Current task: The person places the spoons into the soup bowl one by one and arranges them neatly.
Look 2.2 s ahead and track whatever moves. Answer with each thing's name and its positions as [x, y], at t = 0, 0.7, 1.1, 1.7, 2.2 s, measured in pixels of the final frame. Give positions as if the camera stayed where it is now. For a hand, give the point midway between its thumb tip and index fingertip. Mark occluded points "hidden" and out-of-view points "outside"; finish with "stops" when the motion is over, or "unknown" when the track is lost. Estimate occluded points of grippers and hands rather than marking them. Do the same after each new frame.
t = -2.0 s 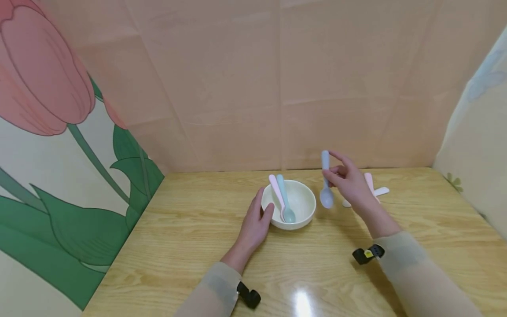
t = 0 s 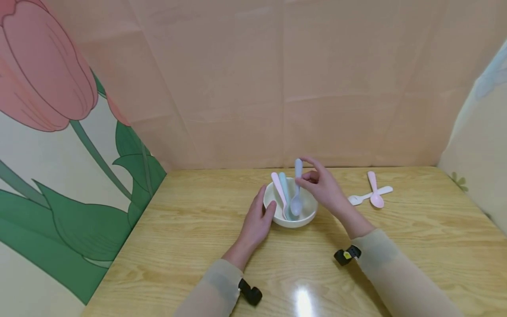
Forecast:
right hand: [307, 168] [304, 174] [302, 176] stops

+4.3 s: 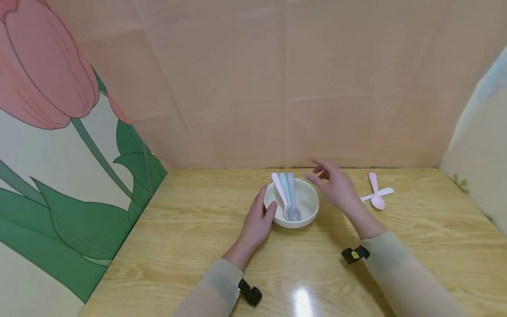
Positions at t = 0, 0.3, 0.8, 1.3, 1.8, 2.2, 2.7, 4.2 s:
right hand: [318, 167] [330, 164] [349, 161] [364, 156] [377, 154] [382, 157] [387, 164] [392, 178]

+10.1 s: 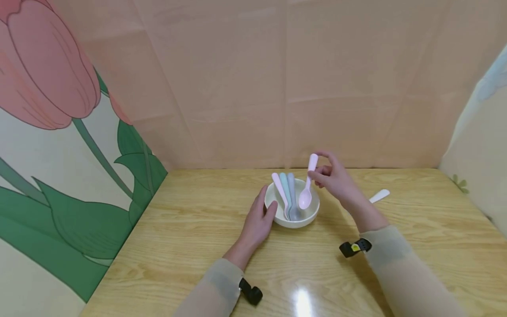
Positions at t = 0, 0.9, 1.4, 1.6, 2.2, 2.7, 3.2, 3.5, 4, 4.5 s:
pink plastic spoon: [309, 181] [301, 190] [301, 193] [300, 195] [298, 196] stops
right hand: [321, 162] [313, 170] [312, 174] [312, 176] [311, 179] [311, 180] [309, 180] [310, 178] [319, 174] [333, 173]

